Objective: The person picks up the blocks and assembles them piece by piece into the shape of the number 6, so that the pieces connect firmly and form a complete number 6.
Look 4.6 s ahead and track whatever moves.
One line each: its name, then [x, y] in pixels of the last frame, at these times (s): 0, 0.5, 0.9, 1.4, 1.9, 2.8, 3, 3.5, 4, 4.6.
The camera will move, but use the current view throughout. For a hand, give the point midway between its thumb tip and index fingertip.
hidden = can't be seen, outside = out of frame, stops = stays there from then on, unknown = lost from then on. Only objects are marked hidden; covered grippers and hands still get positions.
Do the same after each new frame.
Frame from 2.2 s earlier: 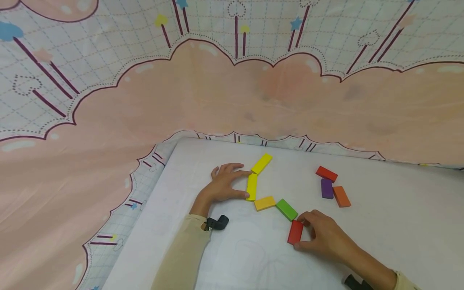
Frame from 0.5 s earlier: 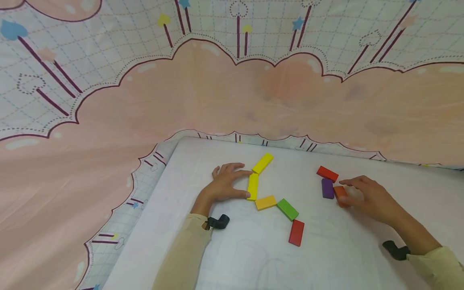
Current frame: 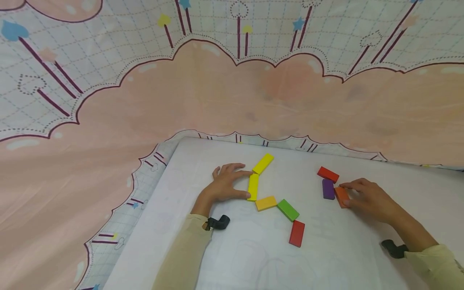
orange block: [342, 197] [345, 199] [332, 205] [311, 217] [299, 221] [280, 229] [277, 235] [275, 243] stops
right hand: [335, 196] [337, 196] [323, 197] [301, 210] [286, 220] [275, 229] [274, 235] [274, 247] [274, 245] [276, 249]

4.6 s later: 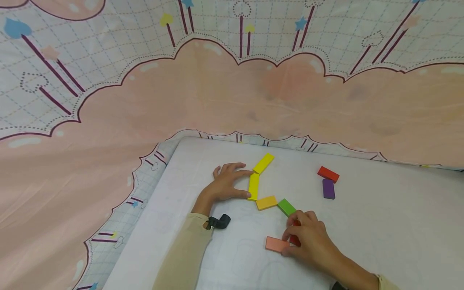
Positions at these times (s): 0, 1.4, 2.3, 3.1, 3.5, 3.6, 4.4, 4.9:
right hand: [277, 248] [278, 246] [277, 246] [314, 188] [323, 185] [323, 186] [321, 190] [315, 187]

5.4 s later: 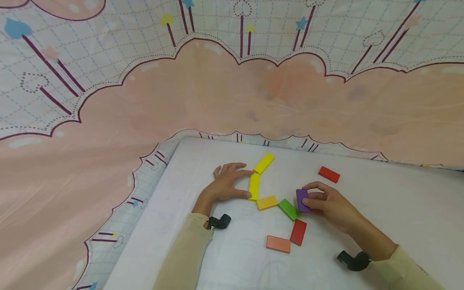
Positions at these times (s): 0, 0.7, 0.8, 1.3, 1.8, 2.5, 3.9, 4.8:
purple block: [303, 201] [275, 216] [271, 218] [260, 226] [257, 231] stops
right hand: [296, 194] [269, 210] [265, 212] [254, 220] [251, 226] [252, 228] [258, 219] [312, 170]

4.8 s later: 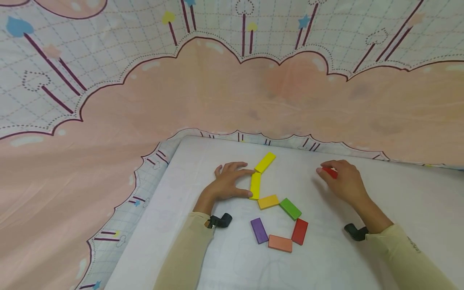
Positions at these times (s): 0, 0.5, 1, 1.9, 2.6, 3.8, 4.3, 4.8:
red block: [330, 172] [330, 174] [330, 173] [314, 182] [288, 193] [254, 210] stops
right hand: [314, 169] [324, 170] [323, 173] [307, 176] [280, 191] [248, 209] stops

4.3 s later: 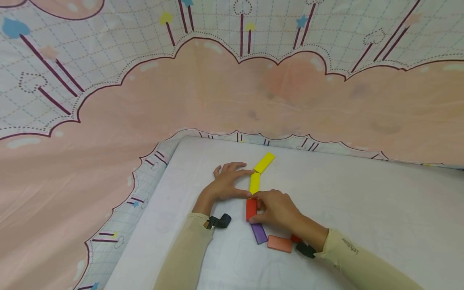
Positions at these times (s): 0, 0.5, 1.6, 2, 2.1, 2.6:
right hand: [246, 212] [245, 211] [247, 213] [259, 204] [260, 203] unknown

